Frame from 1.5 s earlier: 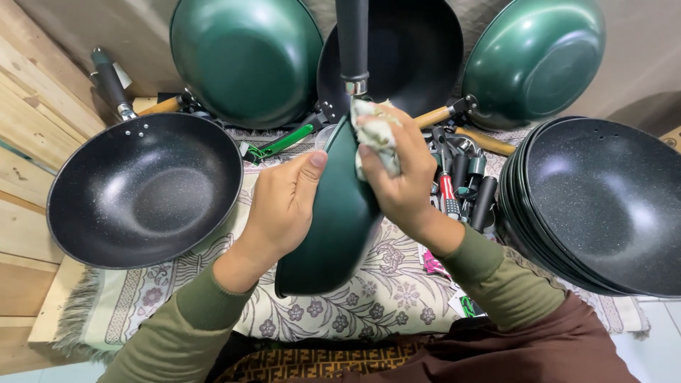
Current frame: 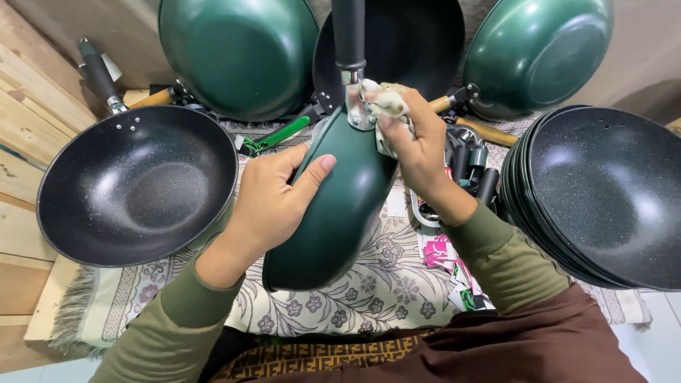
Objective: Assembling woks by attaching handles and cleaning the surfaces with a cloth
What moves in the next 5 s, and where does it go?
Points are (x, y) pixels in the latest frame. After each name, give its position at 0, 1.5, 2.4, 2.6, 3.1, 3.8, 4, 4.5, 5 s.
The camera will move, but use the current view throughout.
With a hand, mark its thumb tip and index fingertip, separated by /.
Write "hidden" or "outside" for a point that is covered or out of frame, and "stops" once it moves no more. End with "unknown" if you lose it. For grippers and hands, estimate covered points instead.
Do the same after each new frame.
green wok with black handle: (330, 202) (326, 182) (325, 207) (322, 208) (323, 189) (313, 185) (309, 184) (315, 190) (327, 189)
stained white cloth: (387, 112) (335, 218) (347, 158) (338, 183) (388, 145) (368, 187) (337, 225) (374, 142) (385, 172)
left hand: (324, 154)/(311, 189) (284, 137)/(292, 180) (300, 141)/(314, 179) (300, 140)/(316, 170) (287, 135)/(291, 181) (270, 125)/(276, 170) (266, 126)/(276, 163) (279, 131)/(282, 178) (292, 139)/(291, 184)
right hand: (380, 115)/(370, 96) (336, 262)/(320, 233) (350, 174)/(324, 150) (331, 206)/(313, 182) (392, 157)/(384, 129) (364, 200)/(365, 160) (335, 275)/(310, 242) (365, 165)/(361, 128) (385, 137)/(364, 151)

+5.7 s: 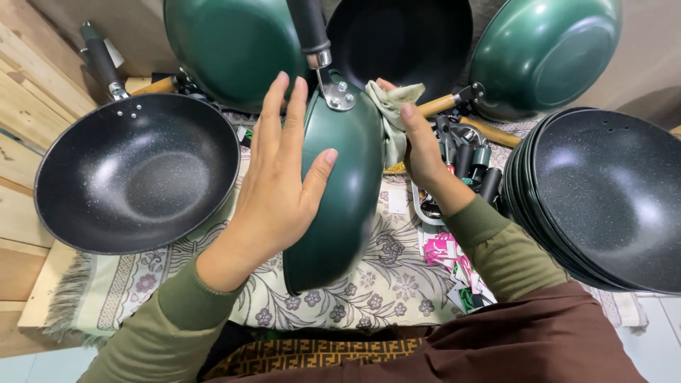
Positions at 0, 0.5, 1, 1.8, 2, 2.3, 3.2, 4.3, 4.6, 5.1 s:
stained white cloth: (392, 115) (385, 124) (378, 134) (389, 140) (391, 157) (386, 149) (344, 252) (391, 210) (394, 186) (391, 230)
left hand: (331, 150)/(301, 84) (320, 163)/(347, 128) (312, 161)/(343, 131) (314, 164)/(350, 114) (311, 157)/(338, 103) (307, 156)/(333, 98) (304, 149)/(309, 81) (310, 151)/(307, 88) (314, 156)/(311, 94) (313, 157)/(310, 95)
right hand: (404, 105)/(379, 82) (357, 145)/(343, 157) (371, 142)/(359, 116) (376, 143)/(365, 125) (364, 165)/(366, 183) (377, 157)/(367, 169) (321, 276)/(315, 275) (380, 204)/(368, 209) (386, 175)/(390, 183) (379, 212)/(383, 205)

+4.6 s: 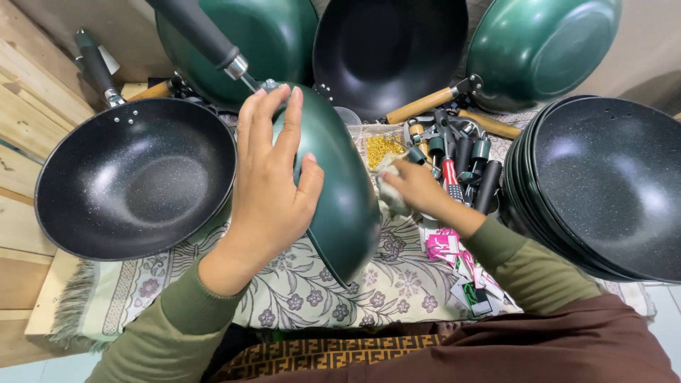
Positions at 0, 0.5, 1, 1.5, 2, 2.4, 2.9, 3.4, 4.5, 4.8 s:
green wok with black handle: (332, 183) (325, 189) (331, 197) (335, 190) (337, 166) (337, 163) (335, 164) (331, 149) (98, 149) (110, 164)
stained white cloth: (392, 183) (391, 227) (396, 216) stops
left hand: (304, 156)/(298, 94) (303, 157)/(297, 95) (324, 156)/(315, 95) (362, 209)/(359, 115) (336, 158)/(309, 98) (270, 128)/(222, 84) (260, 159)/(259, 161) (252, 159)/(251, 156) (11, 187)/(22, 186) (28, 197)/(35, 205)
right hand: (384, 172)/(388, 180) (378, 209)/(382, 202) (381, 146)/(374, 127) (360, 225)/(358, 131) (414, 167)/(381, 110) (421, 149)/(388, 106) (428, 160)/(415, 115) (419, 149)/(428, 149) (230, 146)/(213, 128) (230, 148)/(218, 128)

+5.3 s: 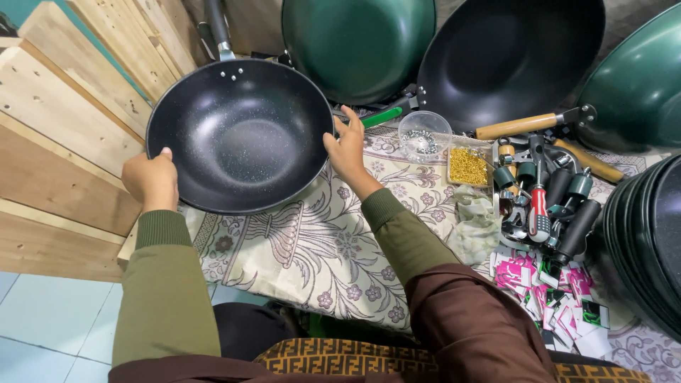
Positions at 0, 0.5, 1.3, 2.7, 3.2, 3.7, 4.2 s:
green wok with black handle: (240, 135) (243, 136) (248, 147) (301, 149) stops
speckled wok without handle: (670, 229) (670, 229) (670, 229) outside outside outside outside
left hand: (165, 152)/(161, 161) (173, 157)/(149, 154) (335, 168)/(334, 161) (680, 244)/outside (680, 243)/outside outside (622, 146)/(598, 100)
right hand: (329, 135)/(324, 114) (329, 138)/(328, 113) (337, 217)/(334, 183) outside outside outside outside

